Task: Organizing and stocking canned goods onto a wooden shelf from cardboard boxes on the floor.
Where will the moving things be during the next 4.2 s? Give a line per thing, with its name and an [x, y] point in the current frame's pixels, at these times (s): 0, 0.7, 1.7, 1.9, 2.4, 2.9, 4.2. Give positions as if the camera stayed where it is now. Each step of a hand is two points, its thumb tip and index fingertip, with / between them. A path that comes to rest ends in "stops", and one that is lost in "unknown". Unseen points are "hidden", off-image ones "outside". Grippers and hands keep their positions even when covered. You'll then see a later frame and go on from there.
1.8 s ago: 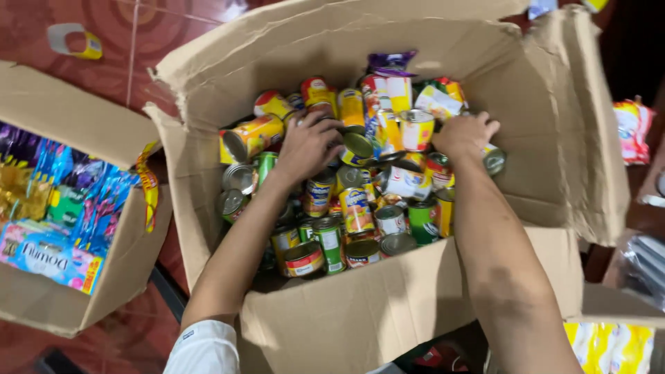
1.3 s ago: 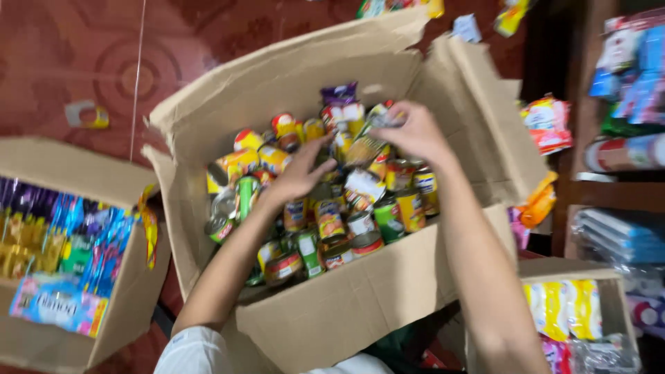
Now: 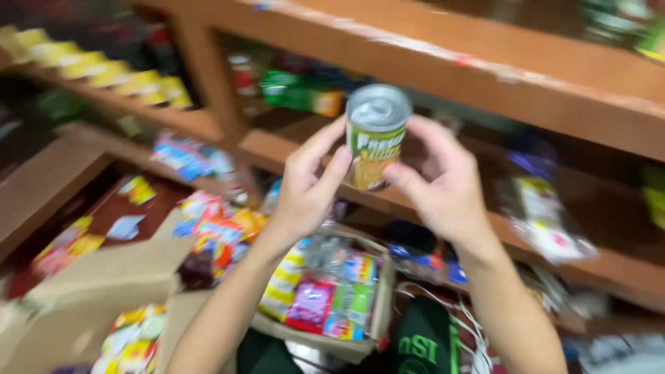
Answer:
green Fresca tuna can: [375, 138] outside outside outside outside stops
left hand: [349, 154]/[350, 114] outside [656, 83]/outside [647, 83]/outside [475, 65]/[491, 12] [2, 355]/outside outside
right hand: [384, 172]/[392, 125] outside outside outside [439, 181]/[471, 172] [27, 316]/[3, 312] outside

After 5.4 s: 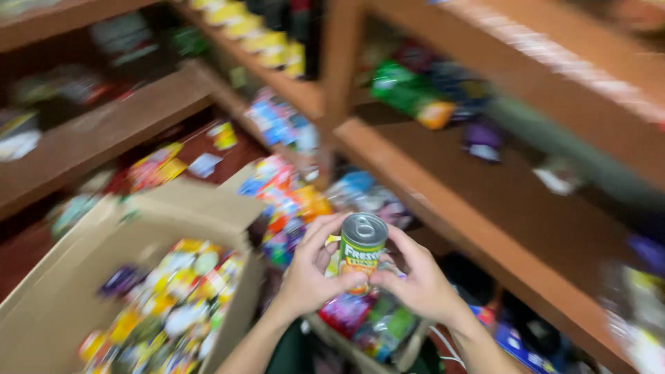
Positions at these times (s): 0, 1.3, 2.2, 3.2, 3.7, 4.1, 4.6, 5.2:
green Fresca hot and spicy tuna can: [361, 252] hidden outside outside outside outside hidden hidden

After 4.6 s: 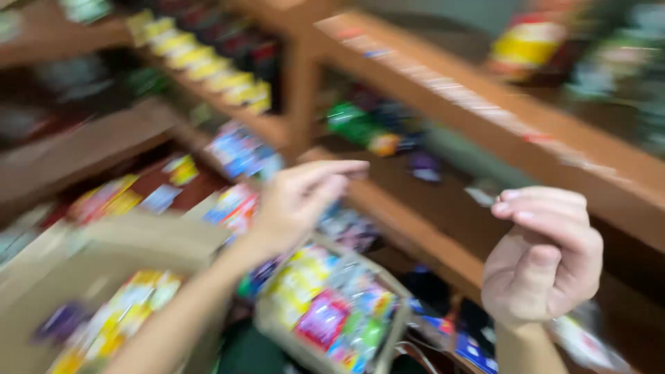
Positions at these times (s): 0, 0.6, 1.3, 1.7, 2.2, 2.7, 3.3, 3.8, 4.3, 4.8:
white and yellow labelled can: hidden [170, 357] [170, 357] [168, 331] [138, 315] [120, 303] stops
left hand: [339, 182]/[355, 167] outside outside outside outside outside outside outside outside outside
right hand: [549, 256]/[525, 222] [86, 275]/[86, 269] outside/[94, 367] [157, 332]/[136, 332] [139, 326]/[128, 323] [188, 336]/[188, 334] [144, 323]/[140, 326] [192, 343]/[200, 340] [183, 344]/[183, 355] [172, 344]/[151, 343]

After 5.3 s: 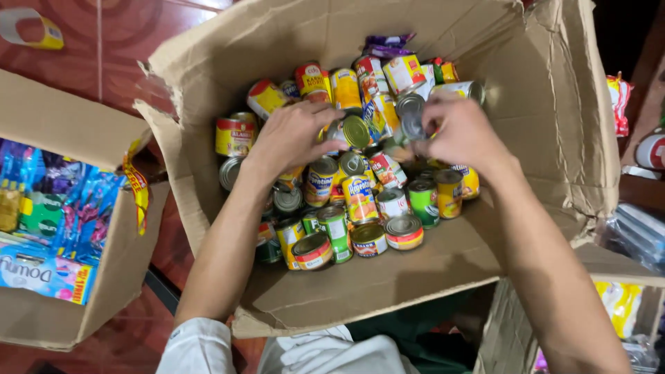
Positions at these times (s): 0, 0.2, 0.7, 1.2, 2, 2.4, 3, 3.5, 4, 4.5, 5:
green Fresca tuna can: [415, 125] [359, 144] [343, 142] [260, 110] outside outside hidden outside outside outside outside
left hand: [344, 150]/[339, 116] [366, 177]/[368, 120] [343, 166]/[337, 120] [286, 128]/[269, 95] outside outside outside outside outside outside outside
right hand: [408, 160]/[427, 140] [375, 155]/[393, 141] [412, 125]/[415, 123] [561, 248]/[576, 223] outside outside unknown

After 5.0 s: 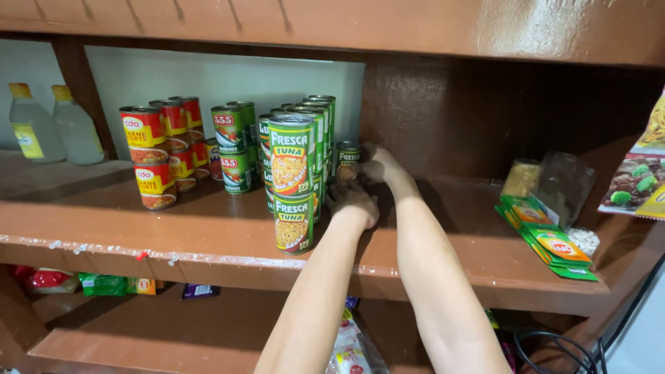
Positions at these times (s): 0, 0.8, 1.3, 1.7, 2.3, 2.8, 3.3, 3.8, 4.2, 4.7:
left hand: [376, 199]/[347, 177] [374, 199]/[345, 182] [333, 316]/[323, 310] outside outside outside outside outside outside outside
right hand: [352, 168]/[354, 152] [355, 168]/[357, 157] [351, 166]/[349, 170] outside outside outside outside outside outside outside

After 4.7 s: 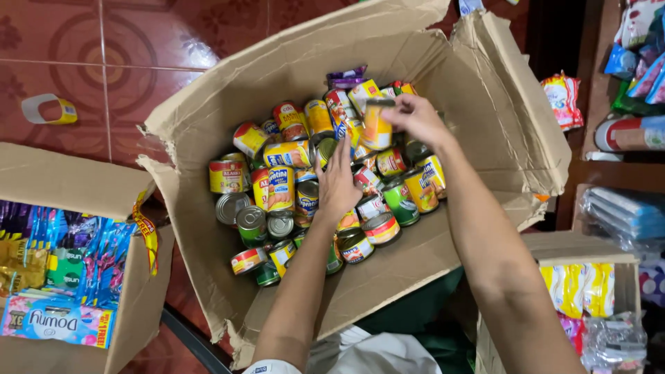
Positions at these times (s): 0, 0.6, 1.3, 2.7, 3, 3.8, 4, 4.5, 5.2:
green Fresca tuna can: hidden hidden [381, 115] outside outside hidden hidden hidden hidden
yellow can with silver lid: [377, 124] [315, 105] [315, 105] hidden hidden hidden hidden hidden hidden
left hand: [356, 184]/[343, 135] [362, 180]/[341, 137] [364, 173]/[340, 135] outside unknown
right hand: [381, 117]/[385, 110] [386, 141]/[387, 144] [392, 123]/[392, 123] outside outside unknown

